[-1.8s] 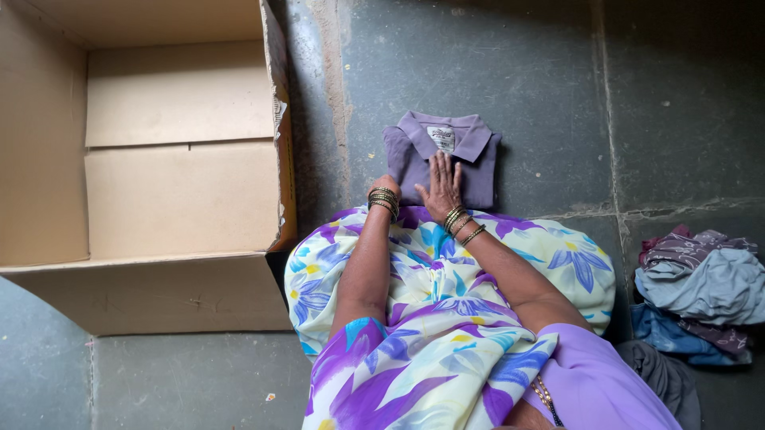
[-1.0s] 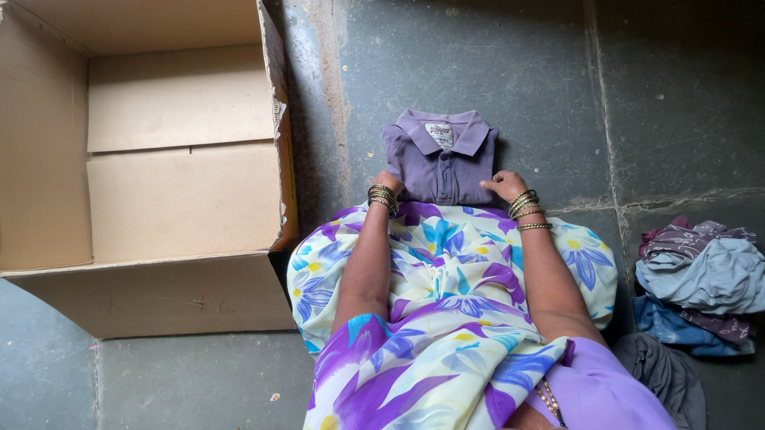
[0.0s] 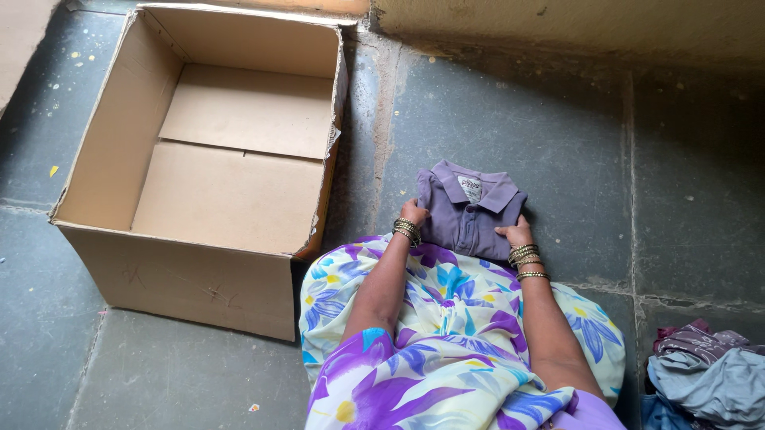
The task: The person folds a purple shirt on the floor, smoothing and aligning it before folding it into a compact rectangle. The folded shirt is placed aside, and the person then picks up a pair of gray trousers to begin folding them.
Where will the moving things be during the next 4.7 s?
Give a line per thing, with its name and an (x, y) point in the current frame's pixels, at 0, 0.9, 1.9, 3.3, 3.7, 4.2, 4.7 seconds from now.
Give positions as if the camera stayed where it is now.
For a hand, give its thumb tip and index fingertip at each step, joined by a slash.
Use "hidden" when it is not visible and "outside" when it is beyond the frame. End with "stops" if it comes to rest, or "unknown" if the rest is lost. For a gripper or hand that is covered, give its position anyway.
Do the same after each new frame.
purple polo shirt: (469, 211) (432, 85) (425, 85) stops
left hand: (432, 211)/(422, 200) (400, 94)/(388, 75) (407, 253)/(405, 239) (402, 250)/(401, 234) (403, 248)/(400, 231) (408, 252)/(405, 236) (425, 250)/(425, 238)
right hand: (494, 225)/(504, 205) (486, 91)/(522, 56) (542, 286)/(546, 274) (636, 334)/(629, 336) (621, 353)/(617, 344) outside outside

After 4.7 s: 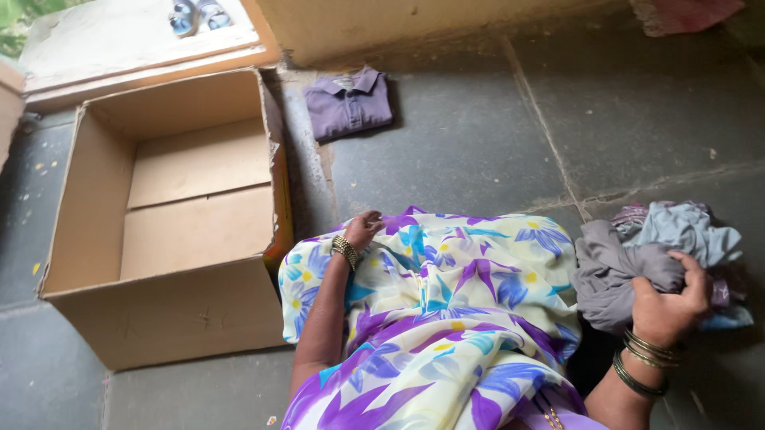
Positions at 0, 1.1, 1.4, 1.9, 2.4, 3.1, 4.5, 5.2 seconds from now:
gray garment: (624, 277) (393, 204) (397, 194) (461, 189) (440, 200) (373, 185) (386, 175) (377, 161)
left hand: (383, 222)/(381, 214) (384, 204)/(401, 200) (376, 199)/(379, 189) (291, 171)/(288, 160) (310, 177)/(307, 161) (380, 169)/(352, 109) (373, 173)/(378, 174) (328, 139)/(344, 138)
right hand: (641, 275)/(666, 264) (447, 237)/(441, 197) (462, 192)/(456, 184) (640, 178)/(658, 151) (605, 172)/(631, 160) (409, 206)/(412, 189) (445, 169)/(446, 152) (511, 145)/(512, 144)

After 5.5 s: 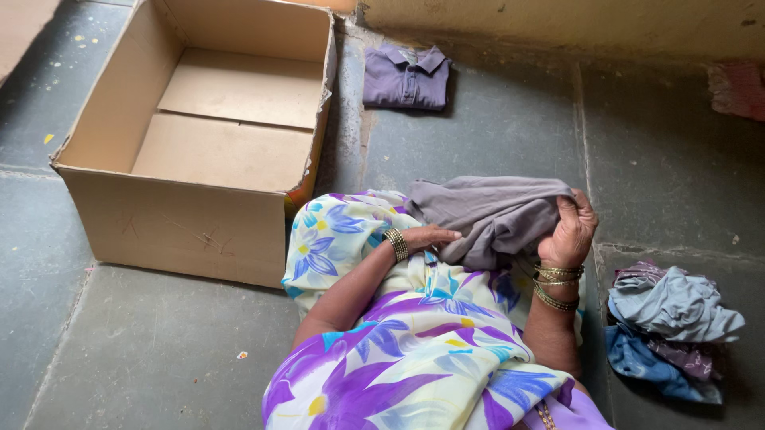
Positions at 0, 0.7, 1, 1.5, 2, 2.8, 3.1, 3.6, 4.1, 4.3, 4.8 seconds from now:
gray garment: (484, 217) (466, 215) (433, 172) (441, 151) (479, 197) (465, 199) (468, 194) (452, 135) (438, 127) (476, 158) (484, 170)
left hand: (457, 230)/(453, 245) (452, 235)/(466, 227) (372, 112)/(420, 102) (397, 109)/(440, 98) (444, 164)/(459, 174) (441, 168)/(447, 169) (433, 168)/(455, 174) (391, 92)/(440, 86) (339, 54)/(392, 35) (349, 60)/(389, 55) (383, 113)/(402, 112)
right hand: (563, 193)/(566, 190) (522, 175)/(533, 159) (484, 204)/(486, 189) (471, 209)/(465, 193) (573, 202)/(551, 190) (497, 230)/(495, 215) (527, 188)/(528, 182) (486, 185)/(492, 165) (571, 184)/(558, 185) (632, 217)/(634, 208) (622, 206)/(648, 197)

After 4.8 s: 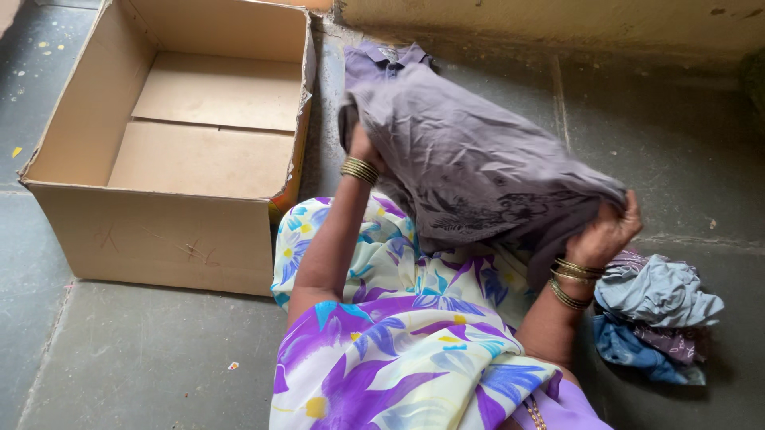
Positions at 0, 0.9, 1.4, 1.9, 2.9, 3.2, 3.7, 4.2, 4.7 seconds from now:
gray garment: (472, 167) (440, 188) (445, 179) (441, 188) (445, 194) (449, 186) (438, 211) stops
left hand: (369, 113)/(388, 112) (407, 148)/(435, 157) (407, 144)/(427, 145) (401, 157)/(438, 169) (407, 150)/(442, 163) (397, 145)/(417, 151) (434, 215)/(443, 153) (419, 212)/(427, 196) (393, 208)/(397, 194)
right hand: (608, 199)/(633, 189) (455, 220)/(461, 213) (479, 198)/(472, 189) (480, 184)/(489, 157) (483, 192)/(483, 171) (520, 170)/(520, 167) (446, 200)/(441, 194) (432, 238)/(425, 221) (454, 215)/(459, 207)

